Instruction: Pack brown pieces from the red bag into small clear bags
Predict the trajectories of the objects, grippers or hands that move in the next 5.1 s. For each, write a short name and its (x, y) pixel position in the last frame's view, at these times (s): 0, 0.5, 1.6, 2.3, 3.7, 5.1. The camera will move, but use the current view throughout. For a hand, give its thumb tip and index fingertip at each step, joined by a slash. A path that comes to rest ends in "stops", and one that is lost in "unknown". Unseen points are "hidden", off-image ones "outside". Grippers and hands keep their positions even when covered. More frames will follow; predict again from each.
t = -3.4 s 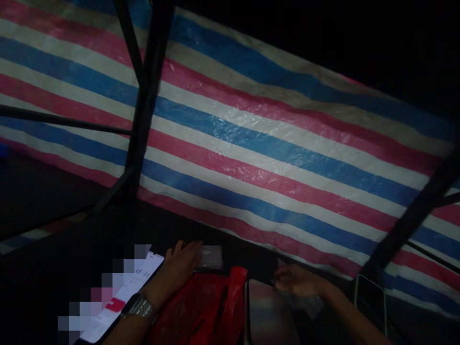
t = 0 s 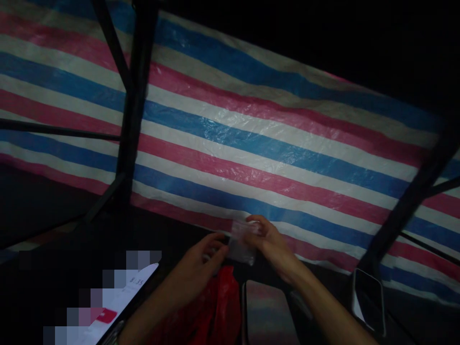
small clear zip bag: (243, 241) (207, 246) (205, 261) (205, 261) (205, 239) hidden
small clear zip bag: hidden hidden hidden (325, 315) (302, 294) (209, 256)
left hand: (228, 242)/(229, 238) (201, 236)/(199, 235) (191, 248)/(204, 244) (193, 240)/(202, 240) (214, 244)/(212, 222) (214, 246)/(209, 241)
right hand: (244, 236)/(244, 222) (216, 227)/(213, 233) (292, 265)/(279, 259) (331, 290)/(328, 288) (303, 289)/(301, 275) (211, 247)/(210, 237)

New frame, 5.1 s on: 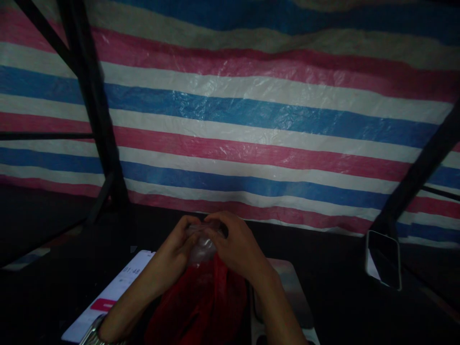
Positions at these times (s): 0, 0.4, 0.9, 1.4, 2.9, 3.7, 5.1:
red plastic bag: (200, 303) (200, 303) (200, 303) (200, 303) (203, 310) (202, 295) (192, 310)
small clear zip bag: (203, 241) (209, 231) (205, 241) (212, 226) (206, 246) (206, 246) (200, 242)
left hand: (206, 231)/(202, 227) (206, 227)/(202, 232) (207, 224)/(201, 222) (202, 220)/(202, 225) unknown
right hand: (204, 232)/(201, 222) (224, 218)/(221, 219) (213, 222)/(209, 228) (228, 208)/(221, 219) (233, 309)/(215, 301) (243, 286)/(229, 275) (215, 292)/(206, 277)

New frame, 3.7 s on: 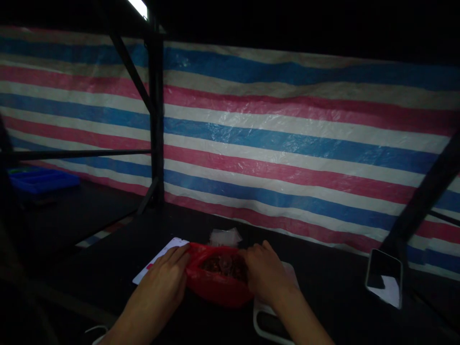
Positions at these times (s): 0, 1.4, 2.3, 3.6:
small clear zip bag: (224, 237) (220, 233) (216, 279) (216, 254)
left hand: (181, 273)/(195, 259) (215, 237)/(227, 222) (201, 292)/(218, 279) (215, 261)/(220, 253)
right hand: (250, 270)/(240, 262) (229, 270)/(223, 259) (237, 272)/(230, 267) (221, 260)/(213, 244)

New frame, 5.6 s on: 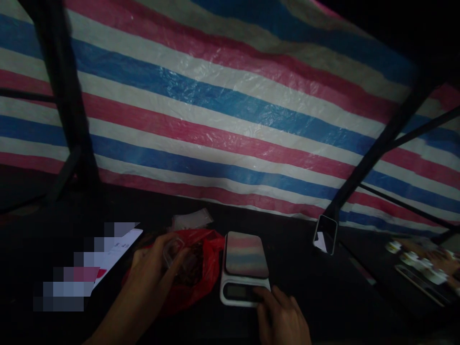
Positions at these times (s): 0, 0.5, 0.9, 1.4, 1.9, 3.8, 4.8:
red plastic bag: (188, 268) (188, 268) (188, 268) (188, 268) (188, 268) (170, 260) (171, 267)
small clear zip bag: (173, 253) (189, 255) (192, 254) (191, 254) (194, 253) (138, 296) hidden
left hand: (181, 248)/(176, 240) (200, 252)/(192, 244) (203, 254)/(196, 245) (205, 251)/(197, 243) (204, 252)/(197, 241) (164, 278)/(149, 268) unknown
right hand: (267, 303)/(253, 290) (262, 300)/(250, 292) (264, 300)/(250, 294) (277, 293)/(263, 297) (277, 296)/(262, 294) (189, 264)/(178, 260) (196, 258)/(188, 246)

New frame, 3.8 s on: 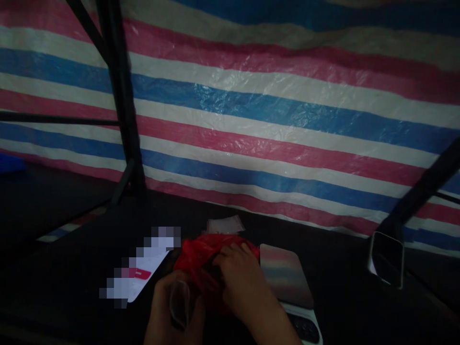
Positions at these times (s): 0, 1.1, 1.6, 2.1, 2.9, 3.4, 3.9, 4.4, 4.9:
small clear zip bag: (180, 304) hidden hidden (192, 320) (196, 320) (188, 328) (179, 272) (204, 259) (221, 265)
right hand: (225, 276)/(213, 269) (231, 270)/(222, 255) (235, 268)/(225, 255) (227, 286)/(220, 274) (227, 271)/(222, 262) (240, 267)/(230, 257) (216, 268)/(208, 263) (231, 266)/(221, 250) (237, 264)/(214, 247)

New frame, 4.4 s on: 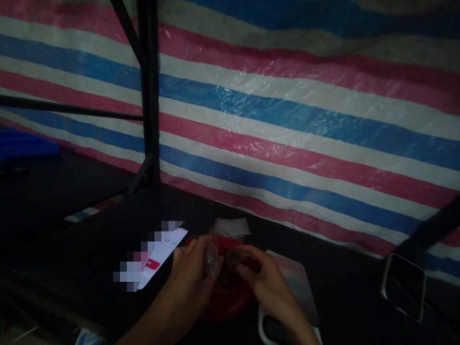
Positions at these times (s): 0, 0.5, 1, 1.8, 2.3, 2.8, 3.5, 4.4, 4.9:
red plastic bag: (224, 282) (224, 282) (224, 282) (211, 272) (217, 274) (217, 274) (213, 264) (210, 271) (212, 268)
small clear zip bag: (211, 259) (227, 266) (219, 258) (171, 275) (190, 273) (204, 274) (196, 285) (164, 273) (171, 268)
brown dried piece: (231, 258) (230, 263) (218, 263) hidden hidden hidden hidden hidden hidden
brown dried piece: hidden hidden hidden hidden (221, 256) (207, 266) hidden hidden hidden
left hand: (217, 253)/(216, 247) (229, 267)/(233, 252) (221, 266)/(220, 242) (195, 276)/(187, 255) (203, 260)/(198, 254) (210, 269)/(205, 256) (211, 274)/(193, 265) (184, 264)/(178, 260) (192, 258)/(183, 255)
right hand: (237, 269)/(228, 251) (243, 268)/(222, 248) (241, 258)/(217, 242) (221, 283)/(204, 268) (224, 265)/(216, 249) (222, 275)/(196, 257) (228, 274)/(207, 265) (227, 270)/(210, 256) (213, 273)/(200, 261)

